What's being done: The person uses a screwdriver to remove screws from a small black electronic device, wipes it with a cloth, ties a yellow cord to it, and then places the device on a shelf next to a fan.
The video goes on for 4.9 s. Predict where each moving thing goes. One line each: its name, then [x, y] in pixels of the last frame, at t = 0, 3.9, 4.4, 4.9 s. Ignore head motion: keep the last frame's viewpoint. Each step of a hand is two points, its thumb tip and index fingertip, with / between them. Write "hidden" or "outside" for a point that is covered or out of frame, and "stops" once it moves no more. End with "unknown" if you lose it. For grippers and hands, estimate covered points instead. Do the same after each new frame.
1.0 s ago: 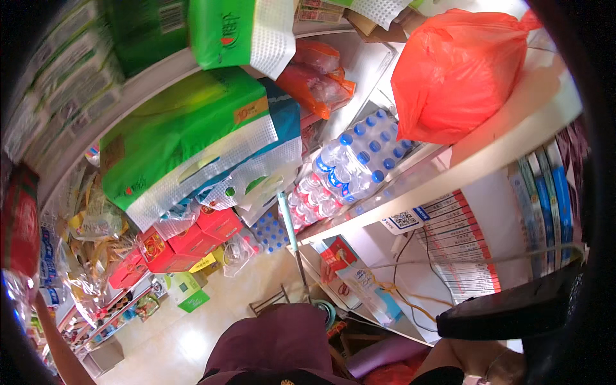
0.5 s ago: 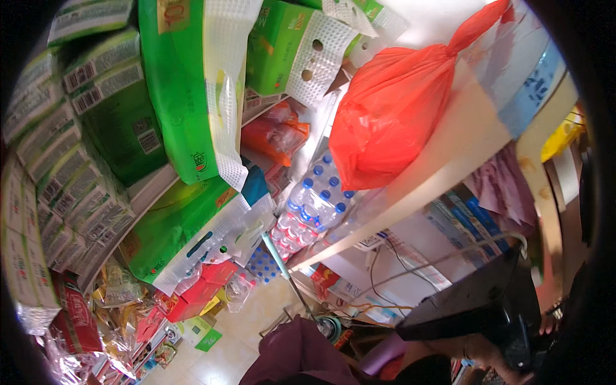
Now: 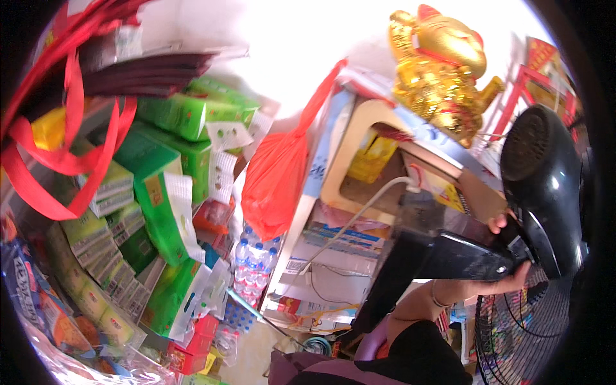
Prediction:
black wall fan with yellow pull cords: [505, 252] hidden outside outside
left hand: [191, 329]/[174, 319] [487, 157]/[505, 142] [354, 99]/[354, 84] [356, 107]/[355, 84]

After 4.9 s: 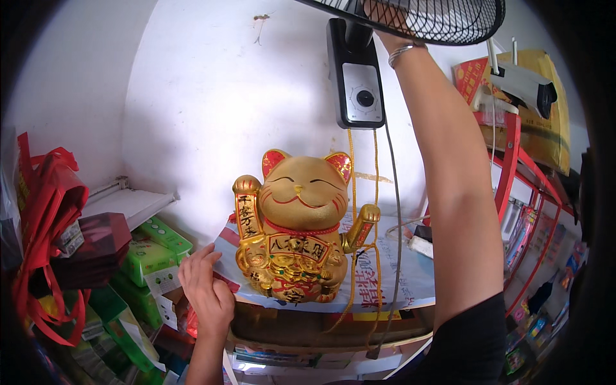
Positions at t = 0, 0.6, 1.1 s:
black wall fan with yellow pull cords: [364, 38] [341, 23] [283, 44]
right hand: [372, 3]/outside [337, 3]/outside [285, 27]/[291, 17]

